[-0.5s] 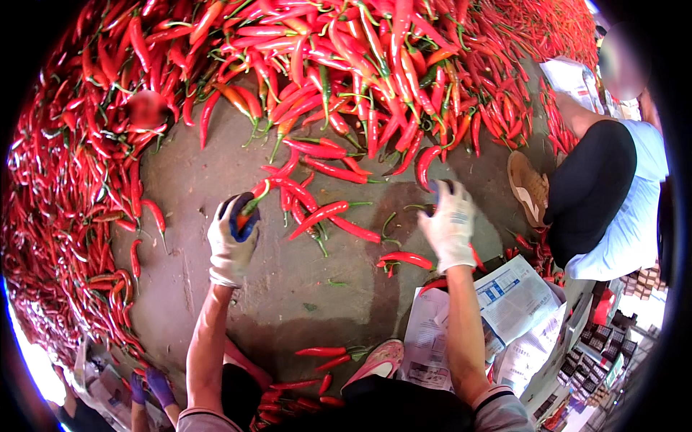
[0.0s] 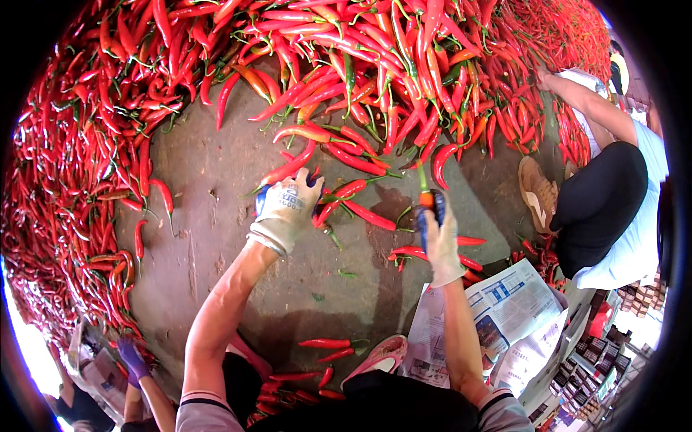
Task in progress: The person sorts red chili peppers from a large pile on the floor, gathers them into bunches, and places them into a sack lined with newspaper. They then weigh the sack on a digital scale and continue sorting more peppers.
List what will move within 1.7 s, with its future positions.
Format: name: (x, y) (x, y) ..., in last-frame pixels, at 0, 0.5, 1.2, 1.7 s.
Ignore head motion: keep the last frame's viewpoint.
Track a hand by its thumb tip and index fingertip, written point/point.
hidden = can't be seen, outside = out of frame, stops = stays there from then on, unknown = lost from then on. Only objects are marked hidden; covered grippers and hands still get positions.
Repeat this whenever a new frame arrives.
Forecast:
bunch of red chili peppers: (276, 204) (293, 212) (254, 215) (228, 228)
orange-red chili pepper with green stem: (426, 202) (408, 216) (377, 191) (344, 215)
left hand: (307, 209)/(316, 181) (307, 227)/(296, 200) (262, 216)/(261, 198) (231, 222)/(234, 195)
right hand: (420, 211)/(429, 196) (394, 217)/(396, 208) (367, 199)/(372, 183) (352, 206)/(333, 197)

